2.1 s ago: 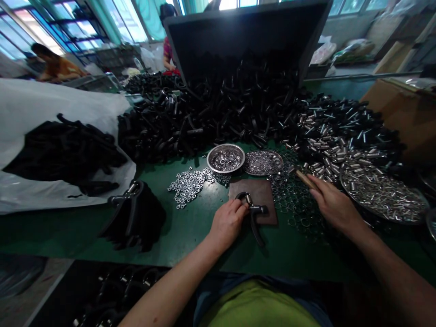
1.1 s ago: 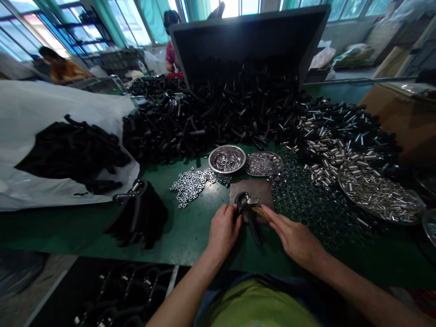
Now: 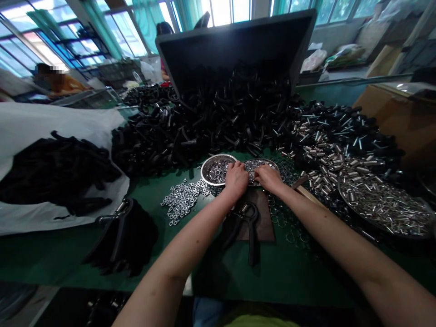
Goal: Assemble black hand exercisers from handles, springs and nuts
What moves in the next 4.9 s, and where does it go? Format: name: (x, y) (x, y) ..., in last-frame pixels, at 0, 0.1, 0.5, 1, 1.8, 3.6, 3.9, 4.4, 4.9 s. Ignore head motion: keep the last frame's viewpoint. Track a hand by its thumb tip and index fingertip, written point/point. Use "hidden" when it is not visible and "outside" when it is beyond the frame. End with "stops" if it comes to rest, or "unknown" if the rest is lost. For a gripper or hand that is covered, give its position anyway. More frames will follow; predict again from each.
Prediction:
wooden-handled hammer: (312, 198) (312, 198) (312, 198) (312, 198) (312, 198) (312, 198) (315, 206) (307, 190) (268, 218)
left hand: (246, 174)/(247, 180) (248, 174)/(248, 180) (252, 174)/(251, 174) (237, 205)/(234, 210) (246, 218)/(242, 218) (250, 219)/(244, 216) stops
right hand: (256, 178)/(256, 178) (257, 176)/(257, 176) (258, 179)/(257, 178) (255, 185)/(252, 184) (249, 201)/(247, 201) (260, 203)/(254, 198) (322, 213)/(320, 203) (310, 215)/(302, 187) (285, 226)/(269, 206)

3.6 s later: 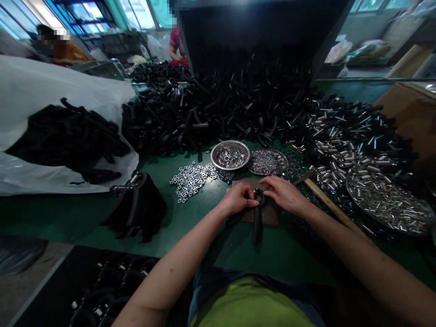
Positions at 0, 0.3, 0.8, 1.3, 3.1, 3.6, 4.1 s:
wooden-handled hammer: (323, 198) (323, 197) (327, 177) (280, 201) hidden (304, 193) hidden
black hand exerciser: (255, 207) (254, 209) (255, 209) (255, 211) (148, 188) (121, 194) (125, 198)
stack of black hand exercisers: (136, 207) (136, 207) (136, 207) (136, 207) (136, 207) (124, 215) (125, 217)
left hand: (258, 204)/(251, 200) (259, 204)/(251, 201) (258, 204)/(251, 200) (257, 204)/(251, 199) (147, 190)/(144, 192) (96, 195)/(119, 207) (116, 196)/(136, 202)
right hand: (269, 190)/(263, 185) (327, 204)/(326, 196) (323, 201)/(317, 176) (293, 212)/(280, 192) unknown

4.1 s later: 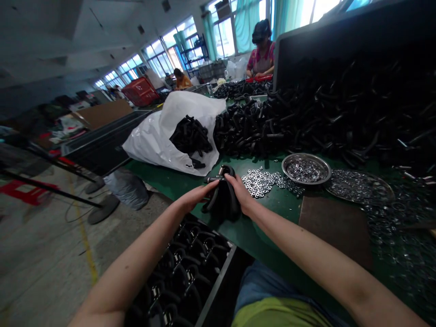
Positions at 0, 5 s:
left hand: (218, 180)/(222, 189) (211, 203)/(212, 195)
right hand: (227, 175)/(227, 170) (298, 272)/(285, 256)

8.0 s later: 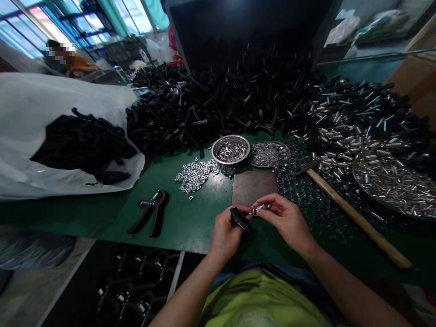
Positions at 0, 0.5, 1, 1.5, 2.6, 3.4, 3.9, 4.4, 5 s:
black plastic handle: (239, 220) (253, 223) (252, 233) (254, 217) (248, 205) (241, 204) (237, 204) (238, 201) (248, 198)
steel coil spring: (260, 210) (263, 208) (266, 215) (259, 192) (250, 183) (237, 183) (231, 182) (234, 180) (254, 187)
left hand: (253, 217)/(251, 214) (271, 220)/(266, 217) (269, 233)/(265, 229) (257, 195)/(265, 208) (242, 183)/(256, 195) (243, 191)/(245, 193) (237, 190)/(240, 195) (239, 188)/(240, 189) (257, 208)/(248, 190)
right hand: (257, 210)/(258, 204) (262, 210)/(256, 205) (282, 194)/(280, 195) (276, 193)/(273, 197) (347, 128)/(346, 127) (255, 194)/(253, 195) (253, 197)/(247, 190) (250, 193)/(248, 187) (237, 158)/(235, 161)

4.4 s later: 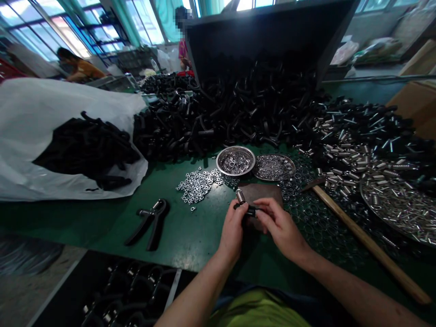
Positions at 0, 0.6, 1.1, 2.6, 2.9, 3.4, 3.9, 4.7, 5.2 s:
wooden-handled hammer: (353, 227) (353, 227) (353, 227) (353, 227) (353, 227) (353, 227) (353, 227) (323, 198) (285, 211)
black plastic handle: (244, 218) (252, 213) (253, 215) (251, 210) (247, 216) (251, 221) (257, 216) stops
steel coil spring: (240, 195) (259, 202) (263, 203) (263, 203) (248, 191) (255, 195) (264, 199) (266, 202) (264, 204)
adjusting screw with black knob: (251, 211) (256, 214) (257, 215) (257, 210) (243, 199) (248, 206) (260, 216) stops
left hand: (246, 204)/(246, 205) (262, 225)/(253, 206) (264, 228)/(254, 206) (263, 217)/(254, 199) (235, 195)/(246, 200) (242, 200)/(253, 204) (267, 225)/(260, 203) (266, 227)/(255, 208) (266, 226)/(255, 207)
right hand: (258, 211)/(254, 204) (242, 171)/(240, 173) (240, 160)/(235, 157) (266, 167)/(265, 168) (265, 189)/(266, 187) (258, 205)/(257, 202) (267, 209)/(261, 207) (317, 214)/(308, 189) (299, 222)/(286, 203)

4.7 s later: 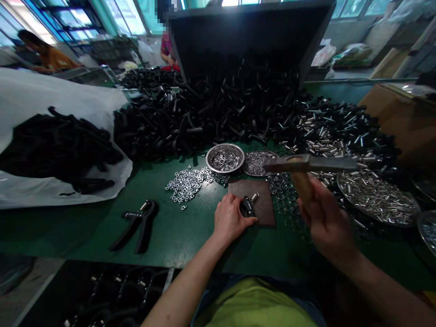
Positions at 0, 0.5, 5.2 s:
wooden-handled hammer: (305, 189) (272, 204) hidden
black plastic handle: (245, 208) (245, 209) (159, 227)
steel coil spring: (255, 197) (253, 199) (152, 221)
adjusting screw with black knob: (249, 208) (249, 209) (141, 229)
left hand: (255, 220)/(245, 203) (255, 219)/(245, 203) (87, 152)/(62, 146)
right hand: (300, 204)/(291, 182) (285, 212)/(273, 196) unknown

